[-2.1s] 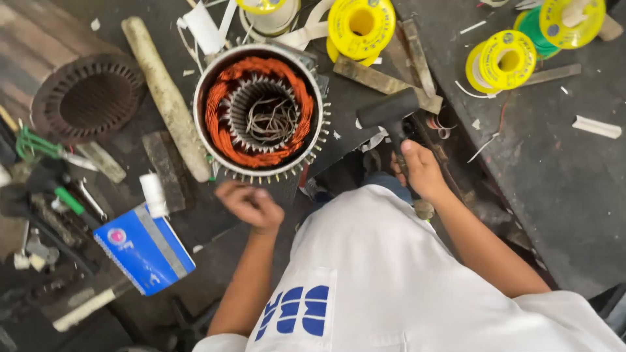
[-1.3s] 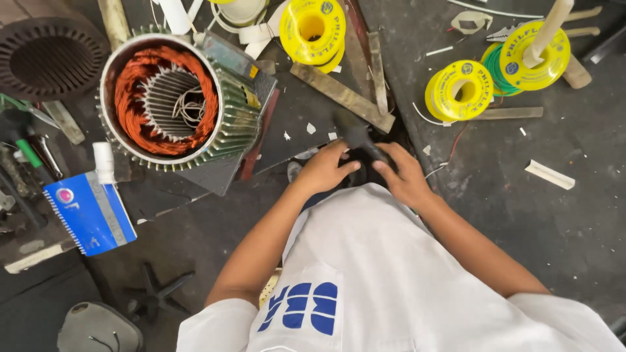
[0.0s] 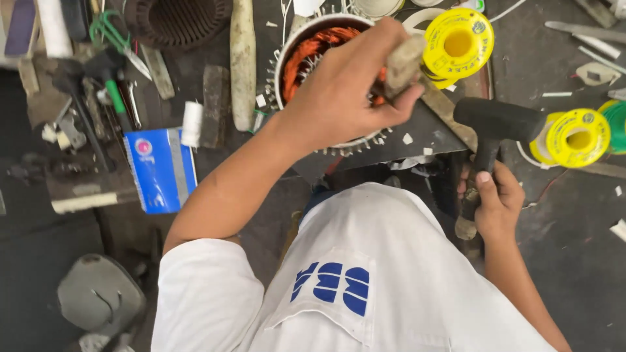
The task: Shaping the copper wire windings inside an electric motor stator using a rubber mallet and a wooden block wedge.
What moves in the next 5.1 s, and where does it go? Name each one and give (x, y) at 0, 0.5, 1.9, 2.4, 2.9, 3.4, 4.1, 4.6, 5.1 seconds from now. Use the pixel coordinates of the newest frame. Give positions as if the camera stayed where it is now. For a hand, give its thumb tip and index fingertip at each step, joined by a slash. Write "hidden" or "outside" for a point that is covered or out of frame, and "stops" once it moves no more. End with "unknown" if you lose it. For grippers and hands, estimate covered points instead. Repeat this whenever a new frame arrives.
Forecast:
black rubber mallet with taped handle: (486, 154) (471, 192) (450, 145) (455, 131) (501, 117) (489, 99) (431, 134) (500, 174) (525, 156)
flat wooden wedge stick: (403, 66) (412, 69) (410, 44) (396, 48) (390, 28) (390, 34) (396, 45) (405, 81) hidden
left hand: (421, 93)/(405, 61) (425, 82)/(430, 46) (434, 53)/(421, 39) (424, 47)/(412, 49) (414, 16)/(408, 23) (415, 25)/(407, 27) (420, 45)/(415, 41) (432, 83)/(426, 81) (420, 77)/(413, 79)
right hand: (481, 172)/(470, 169) (460, 205)/(451, 202) (439, 156)/(481, 110) (447, 143)/(485, 91) (497, 116)/(553, 75) (474, 102)/(538, 57) (421, 140)/(450, 94) (492, 181)/(542, 143) (516, 162)/(581, 124)

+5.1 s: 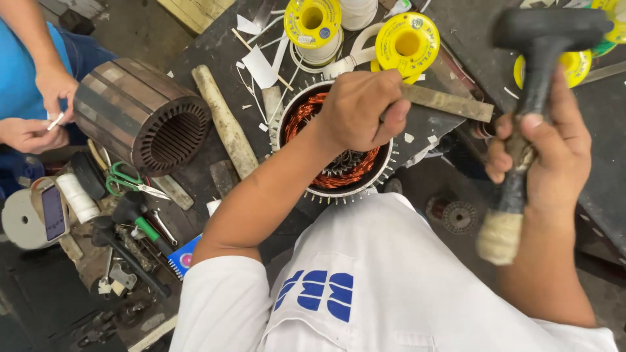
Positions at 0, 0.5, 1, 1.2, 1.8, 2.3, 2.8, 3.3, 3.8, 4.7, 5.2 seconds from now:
black rubber mallet with taped handle: (528, 112) (468, 141) (493, 129) (494, 134) (487, 137) (442, 151) (438, 126) (411, 126) (541, 151) (427, 141) (402, 125)
flat wooden wedge stick: hidden hidden hidden hidden (394, 71) (378, 74) (364, 77) (359, 88) (378, 127) (351, 111) (352, 98)
left hand: (404, 102)/(397, 104) (399, 104)/(387, 108) (429, 65)/(416, 90) (400, 75)/(400, 100) (432, 59)/(406, 78) (412, 76)/(398, 93) (387, 52)/(372, 75) (389, 67)/(371, 90) (410, 109)/(397, 129) (373, 81)/(359, 108) (382, 76)/(369, 95)
right hand: (524, 123)/(560, 64) (452, 154)/(456, 93) (494, 137)/(500, 74) (494, 143)/(498, 83) (488, 143)/(493, 86) (436, 153)/(439, 95) (433, 136)/(433, 77) (395, 143)/(384, 124) (541, 153)/(583, 111) (421, 151)/(409, 96) (389, 136)/(374, 106)

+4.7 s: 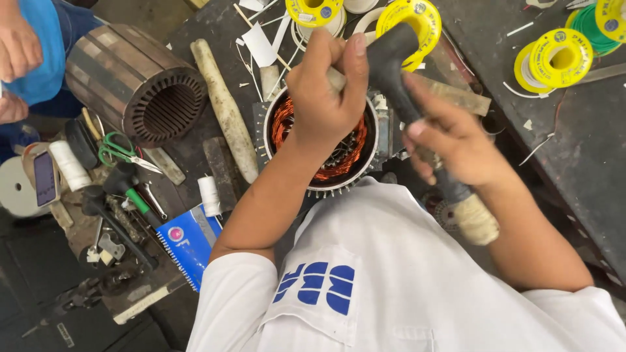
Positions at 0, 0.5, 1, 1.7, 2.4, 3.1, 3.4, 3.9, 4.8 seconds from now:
black rubber mallet with taped handle: (416, 122) (394, 106) (463, 112) (406, 118) (374, 109) (378, 129) (386, 138) (445, 134) (384, 116)
flat wooden wedge stick: (336, 78) (338, 66) (327, 87) (311, 85) (297, 82) (311, 38) (311, 81) (312, 81) (284, 93)
finned motor stator with copper windings: (322, 133) (322, 133) (322, 133) (322, 133) (307, 147) (301, 146) (290, 147) stops
left hand: (359, 46)/(345, 76) (368, 42)/(356, 65) (352, 64)/(353, 84) (326, 55)/(326, 77) (317, 58)/(310, 82) (334, 14)/(337, 41) (324, 41)/(324, 80) (328, 61)/(331, 82) (289, 61)/(294, 89)
right hand: (409, 131)/(402, 76) (380, 117)/(367, 86) (458, 125)/(493, 68) (400, 122)/(393, 69) (355, 121)/(345, 95) (351, 151)/(361, 128) (371, 152)/(368, 126) (440, 115)/(489, 68) (372, 122)/(389, 57)

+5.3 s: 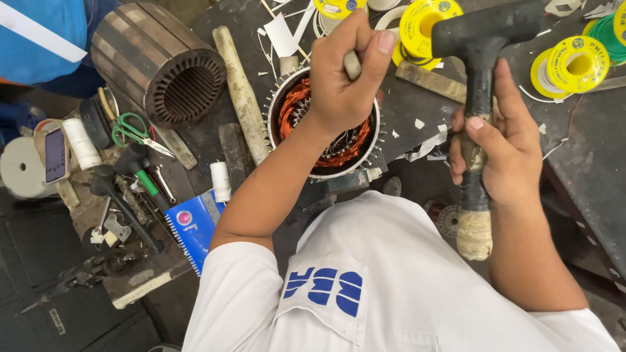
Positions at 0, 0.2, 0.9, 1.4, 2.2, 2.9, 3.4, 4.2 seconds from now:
black rubber mallet with taped handle: (477, 112) (478, 123) (422, 118) (393, 88) (384, 97) (392, 155) (382, 168) (462, 157)
flat wooden wedge stick: (352, 66) (364, 70) (333, 64) (258, 170) (266, 159) (250, 139) (241, 89) (280, 100)
finned motor stator with copper windings: (324, 122) (324, 122) (324, 122) (321, 121) (319, 120) (323, 111) (310, 98) (309, 109)
left hand: (388, 40)/(367, 70) (396, 45)/(375, 75) (358, 29)/(343, 64) (284, 162)/(255, 147) (283, 146)/(274, 128) (259, 140)/(260, 94) (246, 79)/(264, 71) (307, 102)/(298, 109)
right hand: (470, 123)/(505, 60) (471, 133)/(506, 72) (414, 124)/(428, 65) (389, 85)/(378, 65) (375, 90)/(366, 77) (373, 108)/(399, 89) (372, 143)/(373, 148) (446, 170)/(483, 125)

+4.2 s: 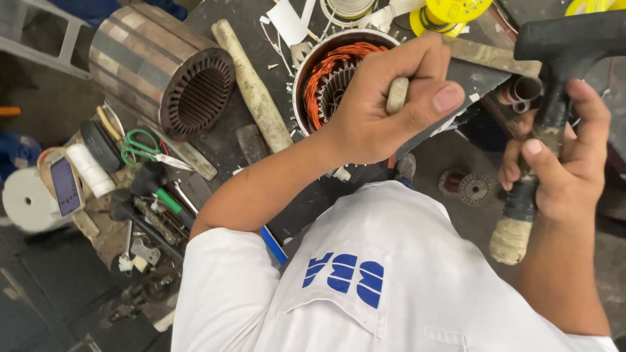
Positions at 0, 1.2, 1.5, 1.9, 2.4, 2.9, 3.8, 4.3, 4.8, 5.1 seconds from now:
black rubber mallet with taped handle: (548, 127) (553, 152) (582, 156) (496, 161) (567, 126) (507, 120) (551, 75) (495, 85) (535, 25) (541, 44)
flat wooden wedge stick: (397, 96) (448, 60) (452, 65) (450, 52) (449, 51) (433, 45) (420, 8) (416, 23) (399, 15) outside
left hand: (453, 94)/(411, 103) (488, 46)/(459, 65) (494, 47)/(461, 61) (493, 32)/(457, 51) (488, 28)/(459, 43) (470, 21)/(441, 35) outside/(431, 7) outside/(419, 12) outside/(412, 14) outside/(413, 5)
right hand: (528, 144)/(573, 88) (548, 151)/(612, 95) (588, 151)/outside (495, 156)/(523, 93) (567, 115)/outside (489, 116)/(513, 50) (541, 74)/outside (482, 86)/(480, 15) (530, 25)/outside (536, 46)/outside

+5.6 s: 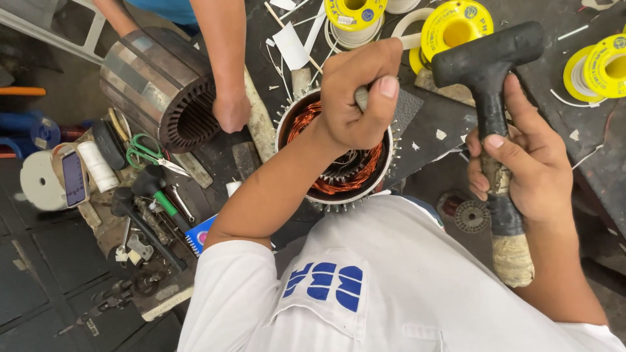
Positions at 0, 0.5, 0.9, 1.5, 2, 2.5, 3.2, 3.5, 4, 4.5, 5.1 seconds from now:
black rubber mallet with taped handle: (494, 137) (463, 148) (432, 138) (467, 108) (441, 130) (443, 133) (387, 175) (387, 175) (387, 175) (387, 175) (439, 131)
flat wooden wedge stick: (363, 99) (361, 87) (340, 83) (239, 93) (359, 172) (352, 177) (306, 205) (296, 224) (286, 223) (283, 228) (283, 228)
finned motor stator with copper windings: (335, 147) (335, 147) (335, 147) (335, 147) (335, 147) (335, 147) (335, 147) (335, 147) (328, 147) (334, 136) (336, 131)
left hand: (393, 78)/(381, 98) (389, 60)/(370, 81) (354, 53)/(347, 72) (243, 47)/(258, 75) (368, 165)/(366, 149) (360, 173)/(361, 168) (350, 180)/(347, 178) (347, 183)/(336, 183) (324, 213)/(276, 177) (311, 196)/(279, 161) (302, 173)/(281, 156)
right hand: (489, 143)/(511, 73) (456, 145)/(466, 77) (433, 139)/(425, 73) (464, 118)/(475, 63) (434, 129)/(429, 98) (435, 125)/(436, 97) (369, 170)/(366, 163) (357, 176)/(357, 181) (358, 183)/(330, 164) (393, 115)/(380, 84) (441, 134)/(446, 114)

